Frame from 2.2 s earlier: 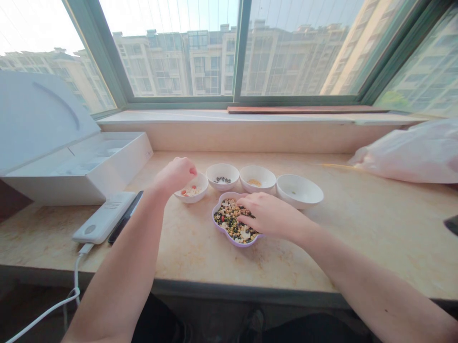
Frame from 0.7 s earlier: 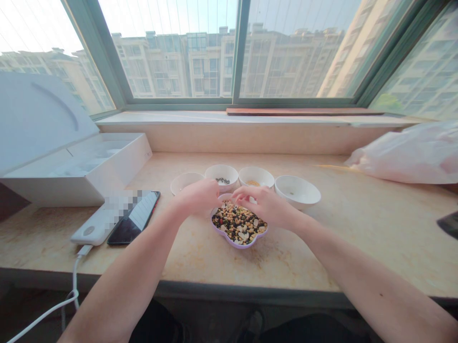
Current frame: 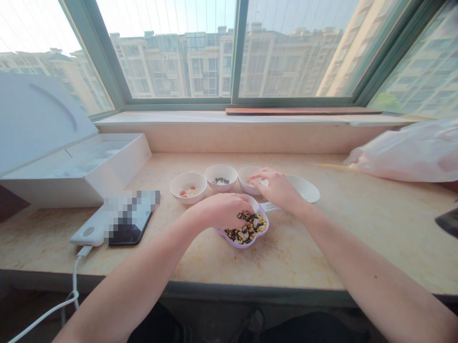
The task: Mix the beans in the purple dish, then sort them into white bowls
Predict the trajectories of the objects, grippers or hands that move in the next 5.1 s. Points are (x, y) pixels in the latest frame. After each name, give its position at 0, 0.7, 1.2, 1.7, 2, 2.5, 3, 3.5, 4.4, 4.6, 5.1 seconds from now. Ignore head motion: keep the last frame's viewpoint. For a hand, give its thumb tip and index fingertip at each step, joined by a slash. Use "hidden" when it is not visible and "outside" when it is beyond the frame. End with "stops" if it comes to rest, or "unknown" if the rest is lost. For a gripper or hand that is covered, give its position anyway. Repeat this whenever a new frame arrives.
small yellow bean: hidden hidden (245, 188) (243, 192) (255, 175) hidden hidden hidden hidden hidden hidden
left hand: (243, 221)/(248, 223) (242, 214)/(249, 223) (243, 192)/(249, 194) (247, 195)/(248, 192) (234, 199)/(237, 205) (235, 205)/(237, 212) (233, 194)/(237, 200) (218, 170)/(224, 170) (222, 179)/(225, 183) (222, 181)/(226, 188) (231, 220)/(247, 218)
right hand: (252, 181)/(248, 183) (250, 181)/(247, 182) (250, 184)/(244, 185) (240, 195)/(241, 201) (253, 178)/(252, 180) (256, 178)/(253, 179) (254, 178)/(251, 175) (235, 225)/(225, 221) (232, 219)/(227, 223) (234, 207)/(228, 210) (257, 177)/(249, 172)

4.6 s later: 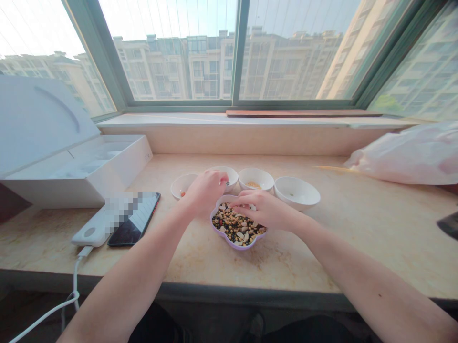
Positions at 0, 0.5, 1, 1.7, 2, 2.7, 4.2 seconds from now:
left hand: (223, 182)/(226, 189) (231, 221)/(248, 219) (238, 217)/(243, 224) (240, 209)/(246, 216) (220, 185)/(223, 192) (193, 185)/(192, 188) (195, 185)/(196, 188)
right hand: (235, 209)/(228, 212) (257, 179)/(250, 174) (252, 184)/(248, 179) (251, 184)/(248, 179) (242, 198)/(234, 189) (237, 226)/(235, 230) (244, 220)/(230, 224)

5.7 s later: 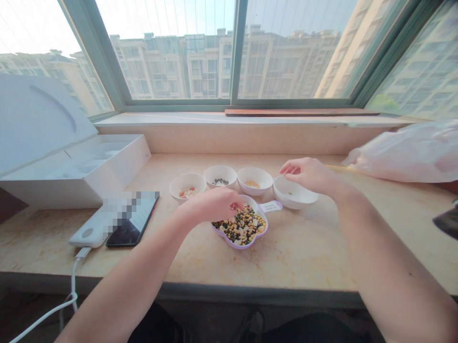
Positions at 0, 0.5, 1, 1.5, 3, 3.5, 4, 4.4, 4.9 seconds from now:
left hand: (234, 210)/(238, 216) (235, 214)/(242, 222) (235, 213)/(242, 221) (236, 204)/(246, 210) unknown
right hand: (284, 177)/(279, 177) (268, 188)/(273, 193) (269, 185)/(274, 188) (271, 173)/(276, 178) (260, 176)/(254, 172) (254, 180)/(249, 176) (241, 227)/(233, 224) (235, 221)/(228, 223) (236, 219)/(231, 222)

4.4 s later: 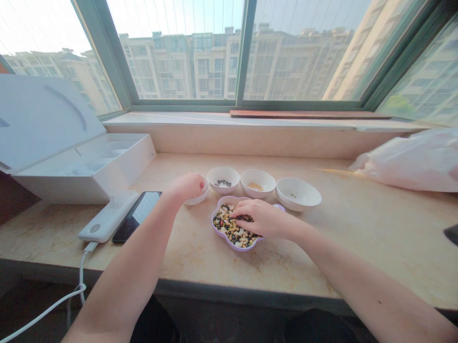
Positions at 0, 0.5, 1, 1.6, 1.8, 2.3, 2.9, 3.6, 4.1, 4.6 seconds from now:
left hand: (196, 191)/(197, 196) (203, 188)/(201, 193) (202, 185)/(199, 191) (237, 216)/(244, 219) (240, 218)/(244, 220) (242, 218)/(247, 223) (248, 211)/(242, 217) (226, 179)/(225, 178) (229, 186)/(229, 194) (230, 185)/(231, 192)
right hand: (237, 223)/(230, 224) (238, 220)/(233, 223) (241, 212)/(228, 210) (266, 176)/(259, 173) (262, 178)/(258, 175) (257, 181)/(253, 180) (257, 181)/(254, 180) (236, 235)/(230, 222) (236, 225)/(232, 228) (238, 224)/(238, 225)

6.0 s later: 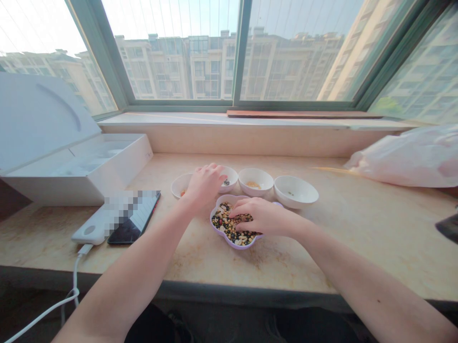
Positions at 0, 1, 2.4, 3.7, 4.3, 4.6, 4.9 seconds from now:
left hand: (225, 177)/(224, 176) (231, 184)/(235, 187) (244, 215)/(245, 221) unknown
right hand: (236, 228)/(233, 230) (238, 209)/(230, 213) (256, 179)/(253, 176) (256, 179)/(252, 181) (255, 181)/(252, 177) (246, 202)/(240, 203) (252, 223)/(235, 227)

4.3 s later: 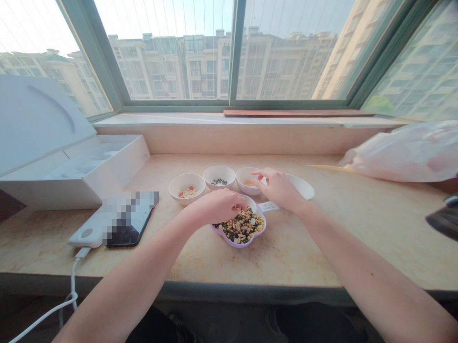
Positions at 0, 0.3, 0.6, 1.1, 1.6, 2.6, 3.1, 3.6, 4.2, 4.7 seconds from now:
small black bean: hidden hidden hidden hidden (238, 220) (238, 189) hidden hidden hidden hidden
left hand: (235, 208)/(242, 217) (215, 183)/(220, 189) (190, 183)/(190, 181) (194, 179)/(196, 179) (203, 178)/(205, 178) (234, 181)/(234, 186) (221, 177)/(218, 180) (227, 185)/(227, 193) (228, 186)/(227, 197) (234, 189)/(240, 193)
right hand: (252, 180)/(249, 176) (244, 201)/(238, 202) (250, 221)/(233, 226) (243, 224)/(239, 229) (245, 221)/(238, 227) (237, 194)/(236, 184) (239, 238)/(240, 220) (245, 220)/(245, 227) (242, 218)/(237, 222) (235, 197)/(238, 206)

